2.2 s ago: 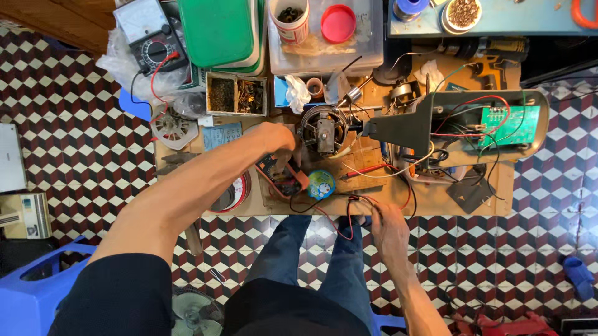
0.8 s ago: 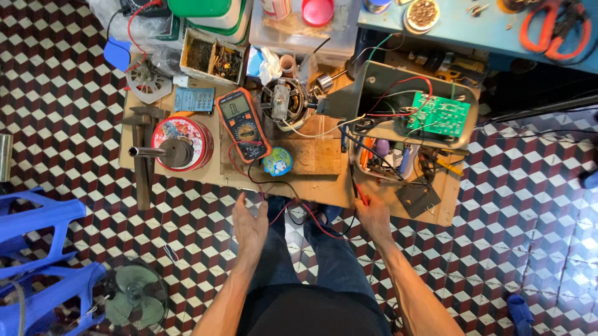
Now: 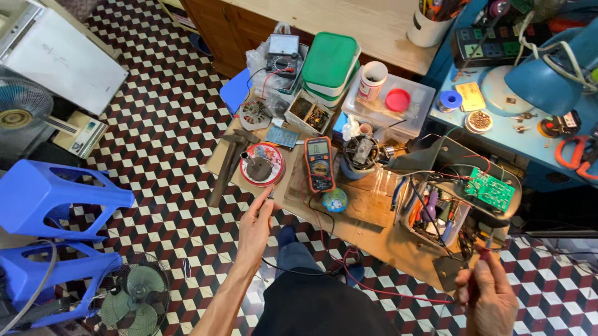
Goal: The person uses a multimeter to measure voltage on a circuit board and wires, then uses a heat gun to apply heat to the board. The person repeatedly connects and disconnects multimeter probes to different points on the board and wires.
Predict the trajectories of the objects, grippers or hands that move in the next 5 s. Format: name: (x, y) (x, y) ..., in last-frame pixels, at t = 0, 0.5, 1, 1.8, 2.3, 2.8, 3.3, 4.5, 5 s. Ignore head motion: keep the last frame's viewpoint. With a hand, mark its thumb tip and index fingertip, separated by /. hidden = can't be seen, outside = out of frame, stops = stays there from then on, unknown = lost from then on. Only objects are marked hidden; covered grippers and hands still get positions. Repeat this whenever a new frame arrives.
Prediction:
red multimeter probe: (482, 261) (342, 233) (325, 231) (319, 241) (314, 241) (316, 244) (318, 245) (323, 248) (322, 250)
black multimeter probe: (264, 202) (306, 222) (300, 228) (303, 230) (300, 233) (303, 234) stops
left hand: (270, 203)/(271, 188) (314, 210)/(325, 205) (309, 215)/(319, 213) (312, 217)/(317, 220) (309, 218)/(315, 224) (313, 221)/(317, 227) (317, 222)/(320, 227) stops
right hand: (478, 261)/(474, 244) (346, 224)/(340, 215) (328, 224)/(323, 215) (324, 233)/(322, 224) (318, 234)/(317, 226) (321, 237)/(320, 229) (324, 238)/(322, 231) stops

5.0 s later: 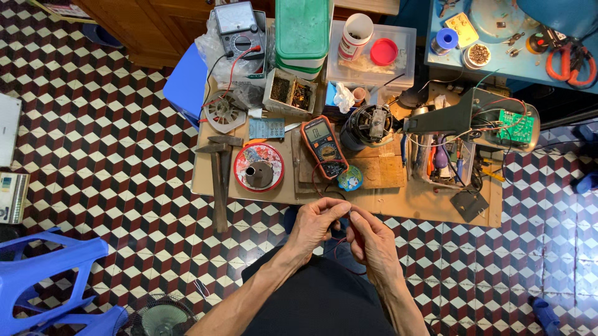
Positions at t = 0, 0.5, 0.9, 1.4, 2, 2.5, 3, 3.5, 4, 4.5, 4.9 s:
red multimeter probe: (351, 227) (351, 232) (352, 233) (356, 236) (356, 234) (440, 253) outside (495, 183) (506, 177) (520, 165) (532, 166)
black multimeter probe: (335, 221) (333, 226) (334, 224) (339, 224) (338, 223) (381, 216) (443, 179) (418, 185) (456, 172) (431, 161) (380, 174)
left hand: (344, 206)/(347, 208) (343, 208)/(345, 211) (345, 207)/(347, 209) (351, 208)/(351, 211) (350, 207)/(350, 210) (394, 202)/(402, 206) (451, 166)/(457, 160) (432, 177)/(430, 189) (473, 168)/(462, 160) (432, 157)/(433, 153) (374, 155)/(374, 147)
right hand: (358, 215)/(346, 206) (355, 219)/(344, 210) (355, 217)/(344, 208) (360, 219)/(349, 208) (361, 217)/(350, 207) (456, 237)/(438, 225) outside (480, 175)/(476, 191) (482, 173)/(470, 179) (495, 159)/(484, 163) (509, 153)/(509, 144)

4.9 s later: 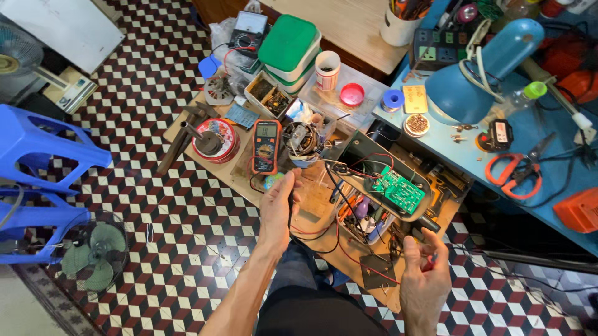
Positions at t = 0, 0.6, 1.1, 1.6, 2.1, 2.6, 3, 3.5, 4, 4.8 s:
red multimeter probe: (429, 264) (336, 201) (337, 197) (392, 195) (410, 174) (435, 204) (425, 203) (409, 201) (420, 189) (390, 184)
black multimeter probe: (291, 197) (284, 178) (298, 188) (302, 191) (307, 184) (345, 183) (354, 185) (336, 178) (328, 171) (327, 170)
white wire: (325, 163) (303, 164) (312, 169) (328, 171) (346, 175) (386, 172) (383, 187) (365, 178) (356, 167) (366, 165)
left hand: (289, 176)/(301, 174) (292, 158)/(302, 159) (305, 178)/(313, 175) (313, 179)/(322, 177) (318, 176)/(326, 175) (361, 180)/(370, 179) (373, 181)/(379, 181) (351, 168)/(358, 168) (339, 161)/(347, 161) (340, 157)/(346, 156)
right hand: (411, 239)/(422, 234) (320, 190)/(325, 177) (322, 189)/(321, 190) (377, 193)/(379, 170) (387, 165)/(382, 168) (402, 195)/(395, 203) (391, 197)/(385, 202) (380, 195)/(378, 188) (389, 185)/(382, 189) (398, 172)/(385, 161)

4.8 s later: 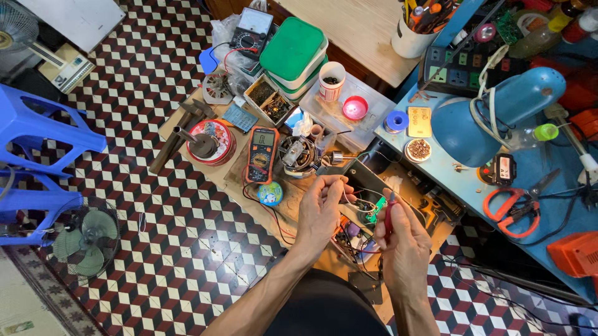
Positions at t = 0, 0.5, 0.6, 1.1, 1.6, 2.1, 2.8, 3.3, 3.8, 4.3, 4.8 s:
red multimeter probe: (390, 217) (380, 222) (375, 224) (375, 223) (373, 217) (369, 221) (366, 219) (366, 219) (367, 220) (359, 228) (432, 227)
black multimeter probe: (326, 194) (337, 196) (338, 198) (338, 200) (338, 202) (330, 200) (329, 200) (328, 201) (329, 201) (325, 217) (318, 213)
white wire: (366, 203) (364, 208) (362, 210) (361, 211) (361, 214) (355, 211) (353, 212) (353, 212) (354, 212) (350, 218) (356, 222)
left hand: (340, 183)/(347, 181) (350, 188)/(356, 187) (350, 189)/(357, 188) (351, 192)/(358, 191) (348, 191)/(356, 189) (342, 192)/(350, 191) (340, 193)/(347, 192) (340, 194)/(348, 193) (340, 194)/(349, 193) (339, 210)/(344, 208) (331, 205)/(335, 206)
right hand: (399, 206)/(386, 191) (387, 211)/(376, 196) (383, 213)/(373, 198) (381, 212)/(371, 199) (381, 212)/(370, 200) (374, 212)/(364, 201) (373, 211)/(361, 200) (373, 211)/(361, 200) (373, 212)/(361, 201) (366, 223)/(355, 211) (437, 210)/(424, 200)

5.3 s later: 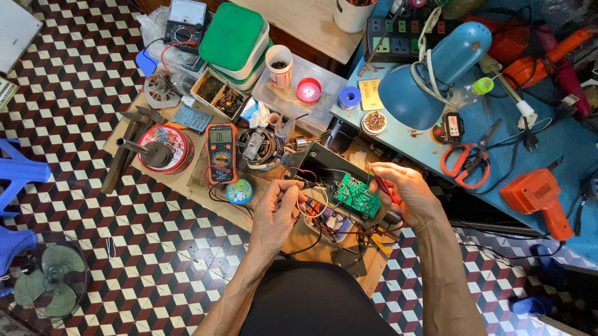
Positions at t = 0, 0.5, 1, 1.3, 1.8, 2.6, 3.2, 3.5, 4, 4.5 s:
red multimeter probe: (387, 190) (389, 195) (382, 267) (372, 268) (370, 265) (374, 264) (378, 254) (380, 241) stops
black multimeter probe: (282, 198) (286, 197) (291, 201) (290, 203) (292, 207) (288, 208) (293, 201) stops
white wire: (323, 200) (326, 199) (327, 207) (327, 215) (326, 217) (326, 217) (327, 200) stops
left hand: (294, 189)/(300, 189) (298, 188)/(305, 187) (302, 193)/(308, 195) (299, 197)/(307, 197) (302, 200)/(309, 201) (299, 201)/(307, 203) (303, 193)/(309, 192) stops
right hand: (378, 169)/(369, 167) (386, 175)/(374, 168) (387, 251)/(373, 247) (378, 252)/(363, 248) (377, 254)/(363, 242) (380, 252)/(370, 240) (382, 238)/(371, 225) (387, 230)/(375, 219) stops

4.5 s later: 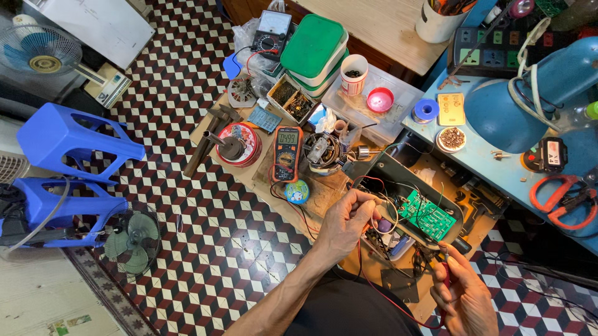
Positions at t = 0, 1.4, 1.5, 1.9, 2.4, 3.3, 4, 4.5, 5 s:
red multimeter probe: (446, 273) (478, 245) (476, 233) (447, 213) (432, 217) (430, 236) (426, 227) stops
black multimeter probe: (359, 209) (367, 212) (369, 211) (380, 212) (381, 213) (382, 216) (380, 210) stops
white wire: (395, 215) (403, 220) (404, 219) (408, 214) (405, 218) (404, 222) (396, 215) stops
left hand: (371, 203)/(378, 205) (384, 207)/(390, 210) (384, 209)/(391, 211) (396, 207)/(403, 209) (396, 210)/(401, 214) (395, 211)/(397, 216) (392, 205)/(394, 208) stops
right hand: (455, 260)/(442, 245) (474, 227)/(461, 227) (462, 214)/(455, 217) (432, 211)/(427, 212) (418, 214)/(413, 213) (437, 218)/(423, 205) (434, 213)/(420, 200) stops

